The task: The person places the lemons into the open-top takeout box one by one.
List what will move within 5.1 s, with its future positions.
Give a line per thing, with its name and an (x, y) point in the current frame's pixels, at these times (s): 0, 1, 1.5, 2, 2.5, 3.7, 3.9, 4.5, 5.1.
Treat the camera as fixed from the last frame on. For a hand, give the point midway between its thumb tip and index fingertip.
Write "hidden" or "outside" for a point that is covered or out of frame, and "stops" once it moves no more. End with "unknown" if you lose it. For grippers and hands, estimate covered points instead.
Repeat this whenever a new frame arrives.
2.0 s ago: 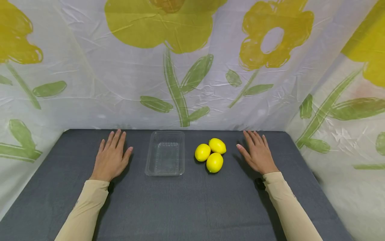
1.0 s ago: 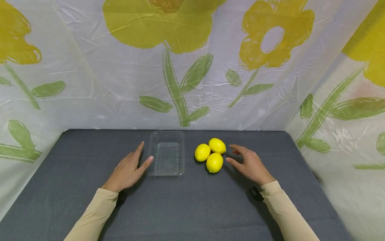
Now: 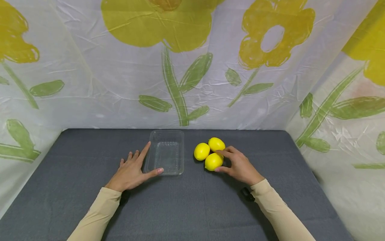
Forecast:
yellow lemon: (214, 162) (213, 165) (208, 160) (187, 146) (170, 141) (162, 142) stops
right hand: (212, 161) (210, 166) (207, 161) (186, 148) (169, 141) (162, 141) (163, 141) (170, 140) (204, 134)

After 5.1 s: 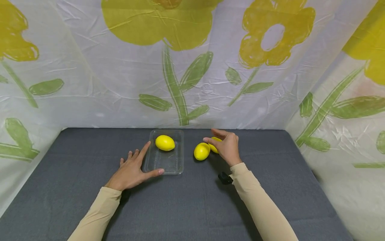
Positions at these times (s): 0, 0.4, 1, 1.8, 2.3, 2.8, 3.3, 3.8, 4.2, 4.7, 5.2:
yellow lemon: (215, 145) (215, 145) (216, 145) (211, 137) (184, 144) (168, 150) (163, 153) (164, 157) stops
right hand: (204, 134) (216, 139) (214, 145) (209, 137) (182, 143) (166, 149) (161, 151) (160, 153) (160, 154) (163, 152) (181, 144)

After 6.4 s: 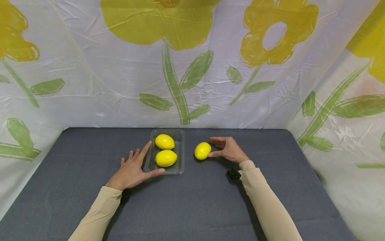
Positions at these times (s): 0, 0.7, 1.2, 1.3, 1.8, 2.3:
yellow lemon: (203, 151) (202, 151) (202, 149) (202, 146) (186, 140) (175, 145)
right hand: (206, 146) (201, 150) (201, 148) (201, 146) (186, 140) (174, 144)

